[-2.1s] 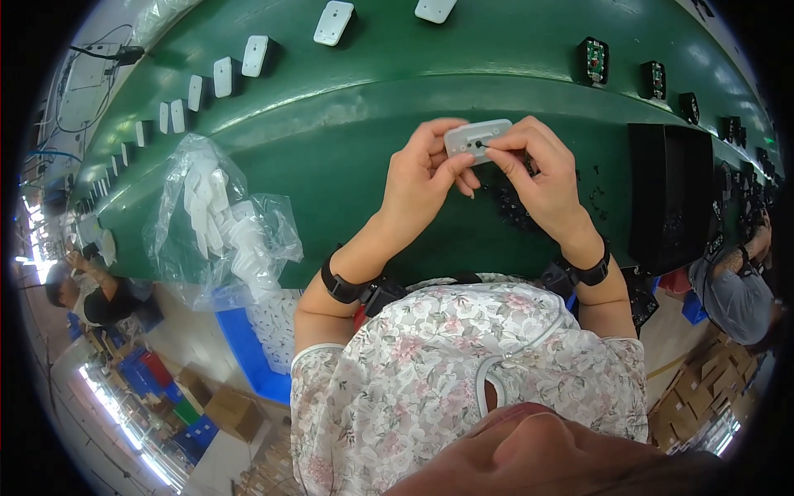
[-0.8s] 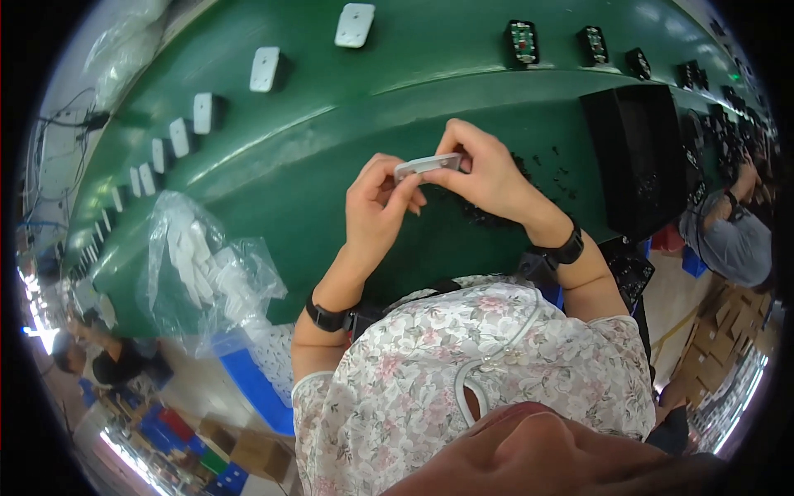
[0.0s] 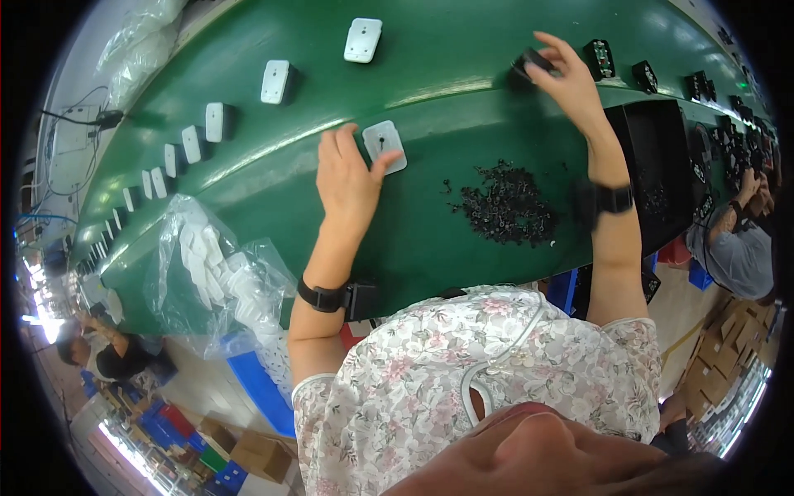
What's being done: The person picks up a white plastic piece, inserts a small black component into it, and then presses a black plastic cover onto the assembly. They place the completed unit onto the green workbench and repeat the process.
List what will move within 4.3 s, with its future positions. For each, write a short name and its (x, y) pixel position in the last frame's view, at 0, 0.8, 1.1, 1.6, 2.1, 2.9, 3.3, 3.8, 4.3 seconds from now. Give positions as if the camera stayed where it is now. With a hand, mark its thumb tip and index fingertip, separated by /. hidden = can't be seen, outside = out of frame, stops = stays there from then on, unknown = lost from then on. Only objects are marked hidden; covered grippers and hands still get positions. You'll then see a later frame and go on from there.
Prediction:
white plastic plate: (385, 146) hidden hidden (416, 117) (434, 41) (420, 22) stops
black cover with circuit board: (536, 64) (395, 143) (392, 138) (404, 106) (426, 55) hidden hidden hidden hidden
small black component: (382, 143) hidden hidden hidden hidden (439, 158) hidden hidden hidden
left hand: (388, 147)/(357, 126) (368, 156)/(388, 124) (373, 166)/(392, 130) (405, 124)/(391, 102) (426, 45)/(423, 52) (249, 201)/(245, 198) (213, 229)/(201, 222) (195, 230)/(191, 230) (331, 172)/(339, 163)
right hand: (528, 69)/(531, 47) (428, 139)/(402, 118) (435, 141)/(402, 125) (430, 114)/(412, 78) (452, 103)/(463, 85) (444, 153)/(438, 148) (435, 153)/(427, 152) (433, 150)/(436, 144) (432, 145)/(434, 145)

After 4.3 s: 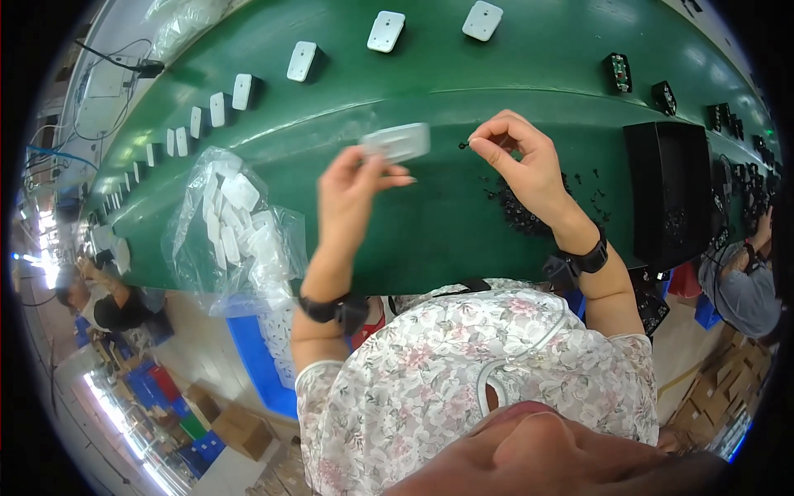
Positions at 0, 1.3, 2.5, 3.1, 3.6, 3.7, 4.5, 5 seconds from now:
white plastic plate: (396, 143) (456, 141) (362, 137) (387, 133) (421, 150) (442, 149) hidden hidden
black cover with circuit board: hidden hidden (708, 217) (713, 215) (492, 90) (498, 94) (435, 155) (431, 157)
small black component: (463, 145) (460, 150) (339, 133) hidden hidden hidden hidden hidden
left hand: (373, 154)/(382, 148) (454, 154)/(456, 153) (321, 115)/(325, 116) (377, 130)/(338, 108) (381, 153)/(373, 115) (396, 158)/(392, 121) (396, 171)/(422, 143) (398, 180)/(421, 150)
right hand: (476, 144)/(478, 144) (472, 153)/(481, 149) (700, 239)/(715, 224) (699, 208)/(727, 203) (493, 99)/(495, 79) (499, 107)/(501, 85) (452, 163)/(437, 137) (450, 169)/(431, 144)

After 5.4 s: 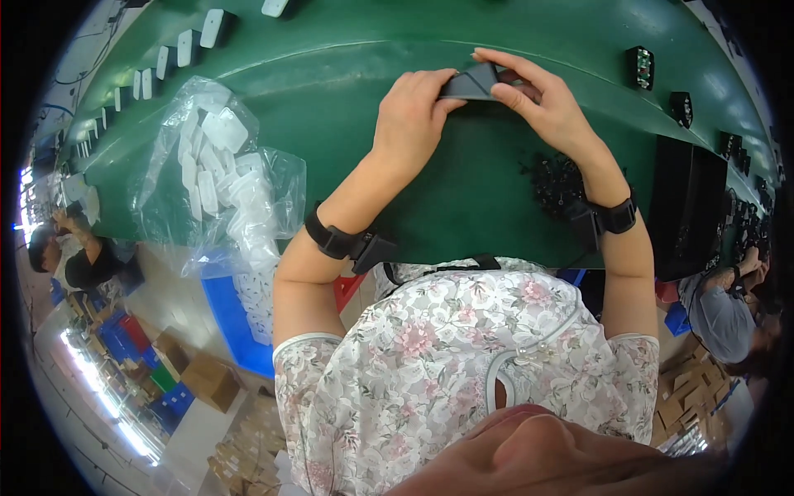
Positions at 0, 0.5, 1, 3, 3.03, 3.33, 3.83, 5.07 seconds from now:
white plastic plate: (469, 95) (492, 89) outside outside stops
white plastic plate: hidden hidden hidden (517, 161) (517, 161) (514, 118) (512, 120) (435, 77)
black cover with circuit board: (471, 81) (492, 67) hidden hidden hidden hidden hidden hidden
black cover with circuit board: (640, 67) (640, 67) (640, 67) (640, 67) (640, 67) (640, 67) (640, 67) (599, 68)
small black component: hidden hidden hidden (521, 130) (520, 129) (518, 124) hidden (433, 75)
left hand: (455, 108)/(454, 73) (474, 87)/(470, 76) outside (499, 132)/(511, 123) (500, 133)/(512, 123) (496, 120)/(498, 106) (502, 130)/(501, 129) (439, 75)/(428, 54)
right hand: (492, 99)/(482, 63) (504, 88)/(498, 51) (581, 116)/(584, 108) (532, 136)/(535, 125) (533, 134)/(537, 125) (530, 135)/(539, 133) (511, 137)/(522, 135) (602, 59)/(618, 46)

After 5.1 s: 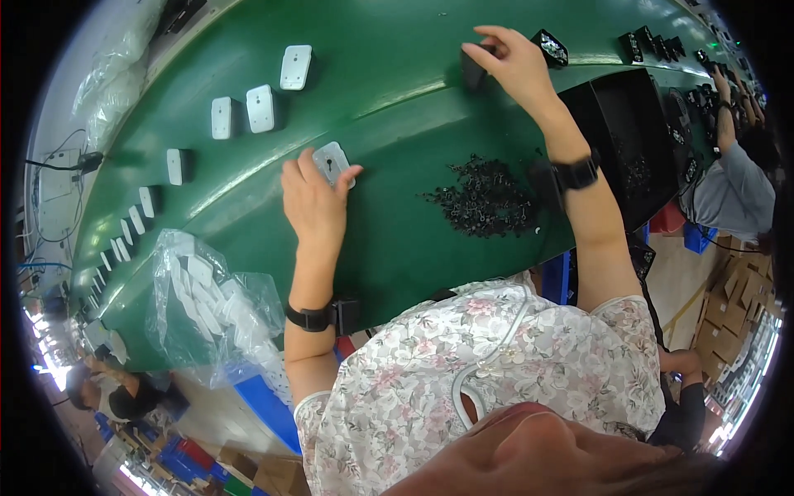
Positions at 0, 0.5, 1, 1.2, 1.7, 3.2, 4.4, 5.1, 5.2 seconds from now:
white plastic plate: (333, 165) (378, 152) hidden hidden hidden (376, 127) (356, 42) stops
black cover with circuit board: (478, 64) (461, 119) (364, 166) (363, 168) (367, 161) (419, 158) (379, 48) hidden hidden
small black component: (330, 164) (378, 150) hidden hidden hidden hidden hidden hidden hidden
left hand: (335, 161)/(318, 148) (364, 170)/(357, 137) (348, 180)/(363, 149) (349, 186)/(366, 153) (360, 178)/(359, 144) (376, 127)/(368, 124) (360, 39)/(353, 59) (254, 238)/(243, 236) (222, 255)/(210, 253)
right hand: (470, 57)/(480, 33) (481, 125)/(477, 94) (392, 160)/(374, 138) (393, 167)/(374, 144) (385, 161)/(369, 141) (391, 138)/(378, 104) (529, 143)/(532, 135) (528, 125)/(524, 117) (517, 126)/(510, 115)

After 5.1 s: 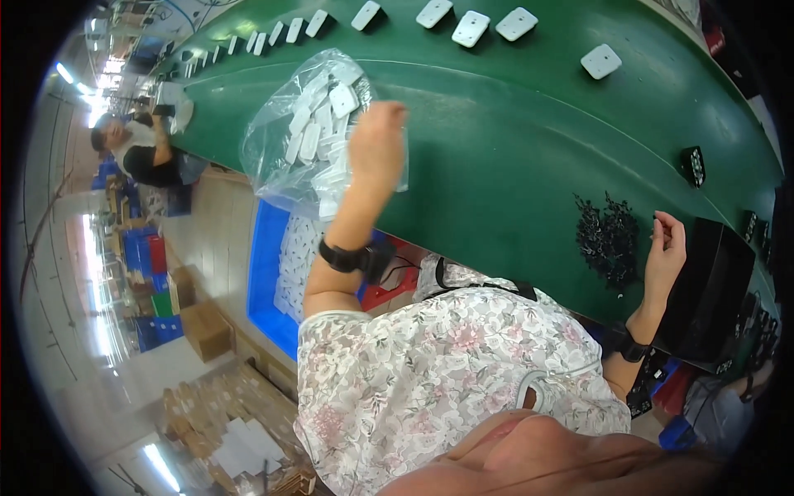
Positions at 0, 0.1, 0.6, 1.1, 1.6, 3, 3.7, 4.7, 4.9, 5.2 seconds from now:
white plastic plate: (344, 99) (341, 99) (442, 130) (559, 184) (568, 184) (586, 176) (588, 192) (534, 138) (560, 154) (547, 150)
black cover with circuit board: (691, 165) (691, 165) (691, 165) (691, 165) (691, 165) (691, 165) (691, 165) (675, 185) (665, 172) (569, 156)
small black component: hidden hidden hidden hidden hidden (574, 180) hidden (526, 135) (557, 150) hidden
left hand: (409, 118)/(401, 108) (360, 111)/(350, 101) (337, 112)/(329, 101) (546, 147)/(551, 134) (559, 147)/(566, 140) (570, 185)/(573, 179) (574, 190)/(574, 192) (536, 150)/(529, 113) (539, 156)/(562, 130) (523, 150)/(550, 124)
right hand: (660, 219)/(661, 211) (654, 212)/(654, 201) (635, 202)/(637, 192) (588, 177)/(602, 161) (574, 174)/(582, 175) (583, 186)/(588, 190) (585, 195)/(598, 194) (674, 190)/(684, 173) (664, 184)/(673, 161) (579, 171)/(576, 142)

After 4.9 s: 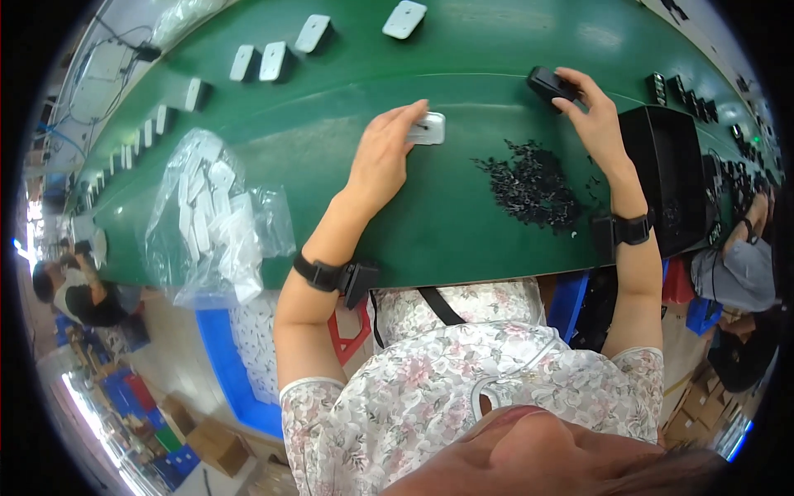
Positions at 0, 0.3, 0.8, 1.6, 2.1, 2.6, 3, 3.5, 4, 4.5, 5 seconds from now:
white plastic plate: (423, 128) (408, 130) hidden hidden (432, 105) (451, 28) (445, 35) (448, 26) stops
black cover with circuit board: (552, 87) (434, 124) (422, 133) (421, 127) (425, 88) (460, 42) hidden hidden hidden hidden hidden
left hand: (409, 142)/(417, 102) (386, 144)/(399, 102) (382, 152)/(416, 118) (402, 138)/(405, 104) (419, 105)/(417, 100) (443, 26)/(444, 40) (440, 36)/(427, 50) (406, 172)/(387, 154) (242, 158)/(218, 176) (210, 159)/(202, 157) (419, 132)/(433, 121)
right hand: (559, 101)/(557, 73) (454, 135)/(435, 107) (441, 142)/(422, 116) (431, 120)/(415, 100) (438, 101)/(428, 74) (553, 89)/(554, 71) (526, 179)/(531, 162) (533, 154)/(536, 150) (536, 142)/(534, 139) (556, 143)/(559, 141) (625, 159)/(624, 158)

